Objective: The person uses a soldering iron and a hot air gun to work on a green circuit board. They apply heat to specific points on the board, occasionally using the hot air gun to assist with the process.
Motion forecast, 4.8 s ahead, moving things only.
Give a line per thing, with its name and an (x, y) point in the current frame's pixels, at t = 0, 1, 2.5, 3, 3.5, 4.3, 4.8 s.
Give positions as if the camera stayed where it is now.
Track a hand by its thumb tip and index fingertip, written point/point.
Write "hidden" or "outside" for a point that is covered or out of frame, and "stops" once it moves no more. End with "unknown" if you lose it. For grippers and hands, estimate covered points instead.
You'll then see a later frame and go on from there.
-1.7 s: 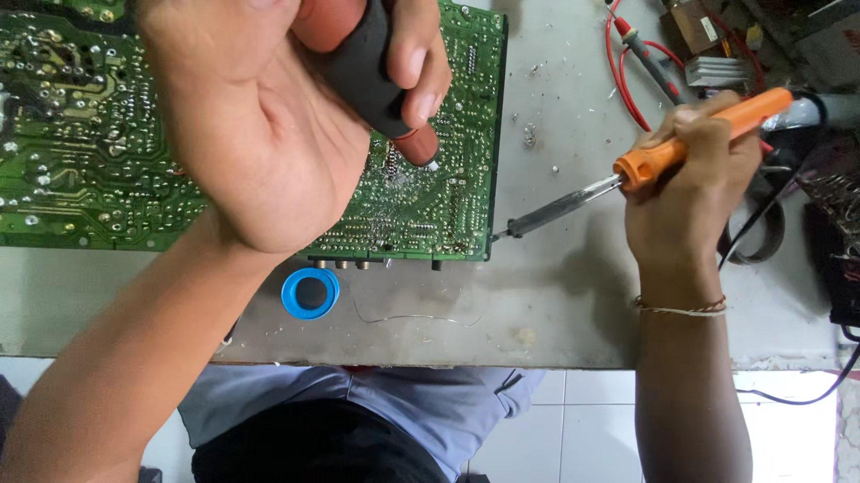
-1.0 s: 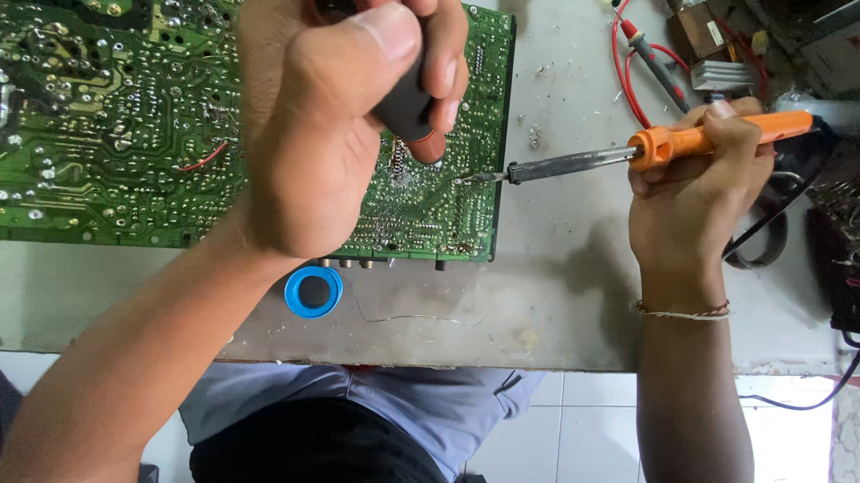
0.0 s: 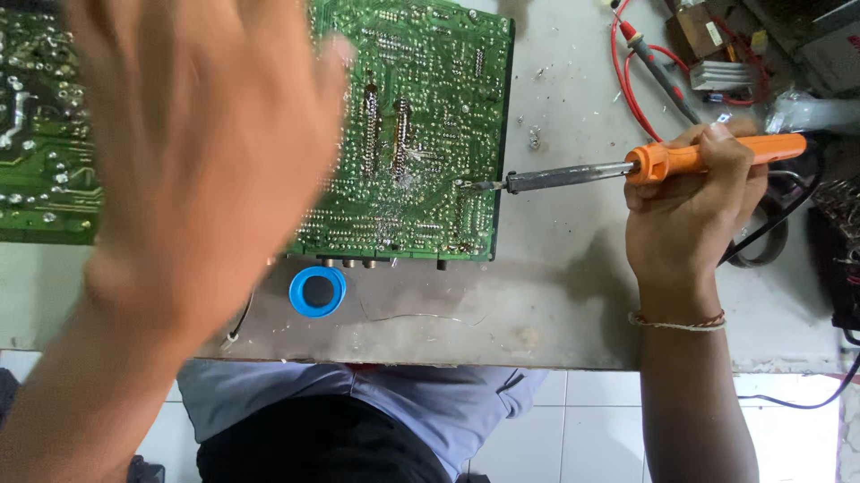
orange soldering iron: (642, 165) (641, 163) (646, 165) (642, 163) (649, 167) (641, 163) (640, 141)
red and black desoldering pump: (383, 100) (371, 133) (370, 105) (370, 105) (373, 107) (371, 108) (377, 100)
thin solder wire: (406, 317) (440, 203) (452, 190) (453, 189) (457, 191) (456, 193) hidden
right hand: (708, 133)/(708, 156) (707, 133)/(711, 155) (713, 135)/(716, 158) (713, 131)/(714, 163) (721, 137)/(722, 163) (708, 133)/(706, 157) (706, 113)/(712, 131)

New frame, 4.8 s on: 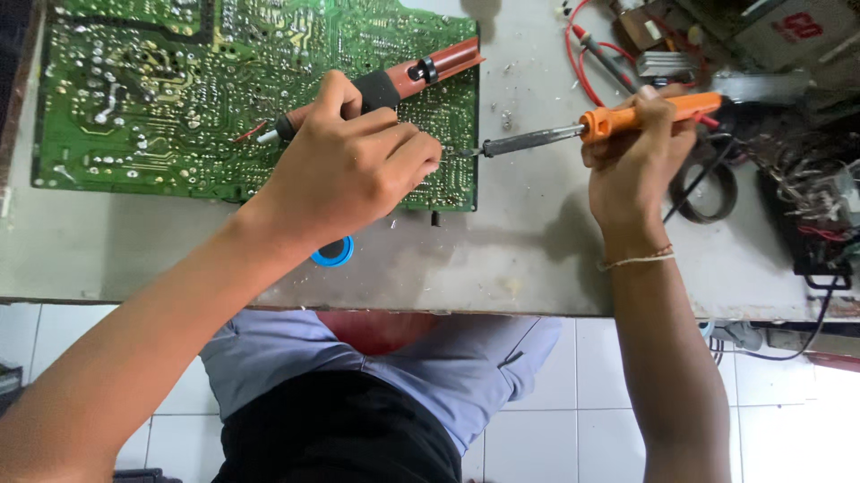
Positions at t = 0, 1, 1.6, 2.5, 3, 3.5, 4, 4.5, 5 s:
orange soldering iron: (594, 126) (585, 128) (587, 132) (584, 125) stops
left hand: (415, 123)/(400, 167) (429, 138)/(403, 167) (430, 140)/(401, 169) (420, 155)/(409, 173) (426, 160)/(412, 165) (427, 160)/(411, 166) (426, 157)/(412, 167) stops
right hand: (642, 98)/(649, 113) (632, 103)/(640, 116) (635, 103)/(642, 117) (635, 91)/(636, 104) (630, 90)/(631, 105) (620, 93)/(621, 108) stops

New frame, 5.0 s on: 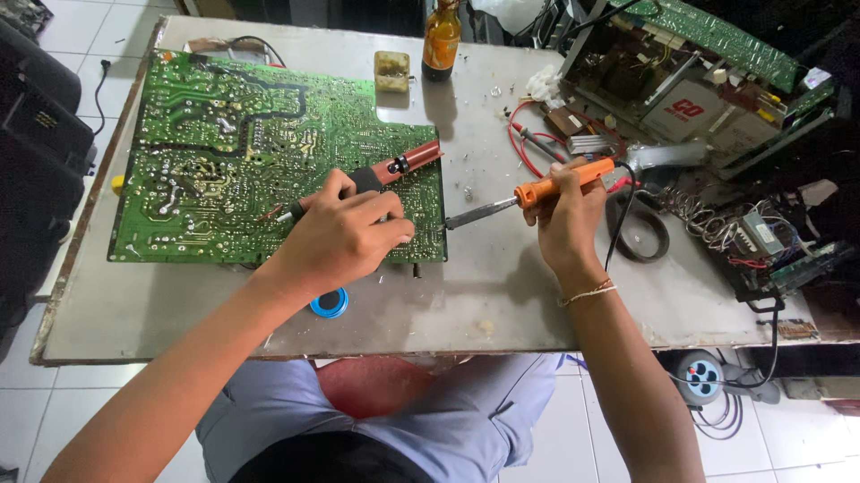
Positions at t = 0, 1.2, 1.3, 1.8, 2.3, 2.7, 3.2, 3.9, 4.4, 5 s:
orange soldering iron: (527, 196) (525, 198) (527, 198) (528, 199) (528, 201) (530, 200) (533, 196) (544, 193) (536, 193) (521, 186)
red and black desoldering pump: (364, 181) (364, 179) (364, 179) (364, 178) (363, 178) (361, 170) (330, 146) (402, 211) (386, 171) (368, 97)
left hand: (403, 221)/(392, 235) (410, 224)/(395, 237) (410, 225)/(394, 238) (412, 223)/(395, 238) (407, 225)/(397, 237) (379, 199)/(384, 209) (358, 191)/(346, 175) (406, 233)/(389, 235) (380, 184)/(383, 156) (381, 80)/(390, 39)
right hand: (554, 170)/(557, 181) (552, 171)/(556, 180) (555, 172)/(558, 181) (554, 172)/(556, 184) (554, 171)/(556, 180) (558, 170)/(563, 178) (562, 167)/(567, 176) (573, 164)/(576, 177) (567, 165)/(568, 177) (548, 161)/(554, 176)

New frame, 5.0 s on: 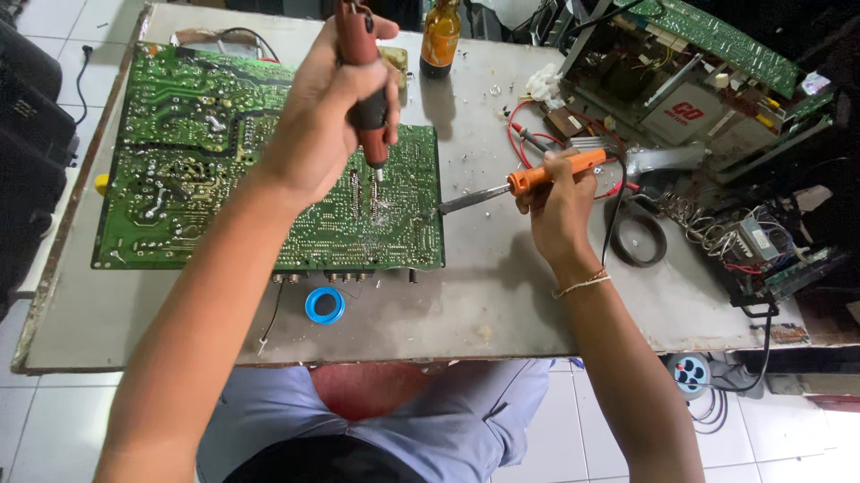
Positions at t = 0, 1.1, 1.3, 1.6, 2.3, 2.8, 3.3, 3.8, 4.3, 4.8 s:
orange soldering iron: (519, 182) (518, 183) (518, 182) (519, 185) (519, 186) (519, 186) (519, 187) (555, 176) (533, 185) (530, 188)
red and black desoldering pump: (365, 91) (310, 128) (337, 130) (382, 126) (377, 147) (388, 156) (391, 159) (389, 143) (284, 129) (335, 157)
left hand: (379, 74)/(389, 30) (277, 62)/(334, 79) (335, 99)/(354, 87) (388, 118)/(402, 103) (397, 162)/(403, 151) (405, 166)/(412, 155) (405, 168)/(413, 158) (413, 153)/(418, 151) (168, 115)/(284, 162) (310, 91)/(350, 109)
right hand: (547, 158)/(552, 173) (541, 160)/(549, 172) (542, 160)/(548, 169) (543, 163)/(552, 171) (545, 158)/(550, 169) (547, 159)/(552, 172) (546, 159)/(551, 172) (591, 156)/(585, 170) (564, 164)/(568, 172) (563, 166)/(567, 176)

